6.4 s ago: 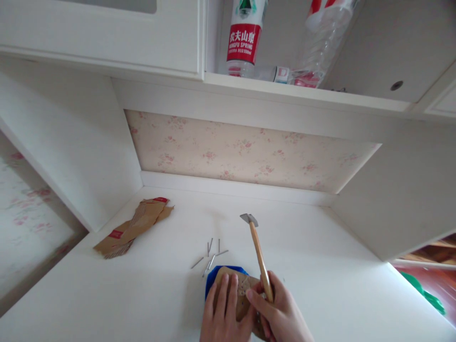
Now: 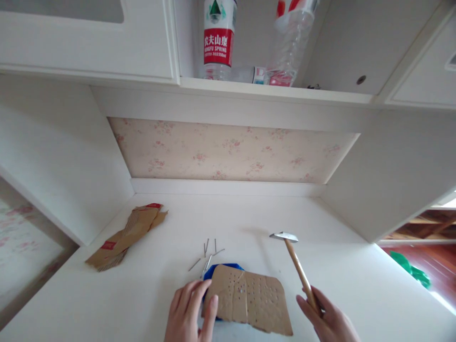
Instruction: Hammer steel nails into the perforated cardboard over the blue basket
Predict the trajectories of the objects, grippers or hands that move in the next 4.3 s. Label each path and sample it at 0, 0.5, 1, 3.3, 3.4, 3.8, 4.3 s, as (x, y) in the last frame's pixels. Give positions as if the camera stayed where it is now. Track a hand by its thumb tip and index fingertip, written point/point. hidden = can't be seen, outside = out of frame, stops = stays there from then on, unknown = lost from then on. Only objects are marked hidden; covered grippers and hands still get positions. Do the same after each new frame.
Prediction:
hammer with wooden handle: (298, 268) (283, 269) (278, 270) (279, 274) stops
perforated cardboard sheet: (249, 298) (249, 299) (245, 298) (234, 293) stops
left hand: (213, 301)/(211, 284) (213, 293)/(210, 282) (211, 285)/(207, 296) unknown
right hand: (297, 293)/(301, 300) (290, 293)/(290, 297) (288, 297)/(285, 301) (286, 298)/(290, 288) (285, 298)/(289, 288) (284, 296)/(287, 288) (288, 300)/(288, 289)

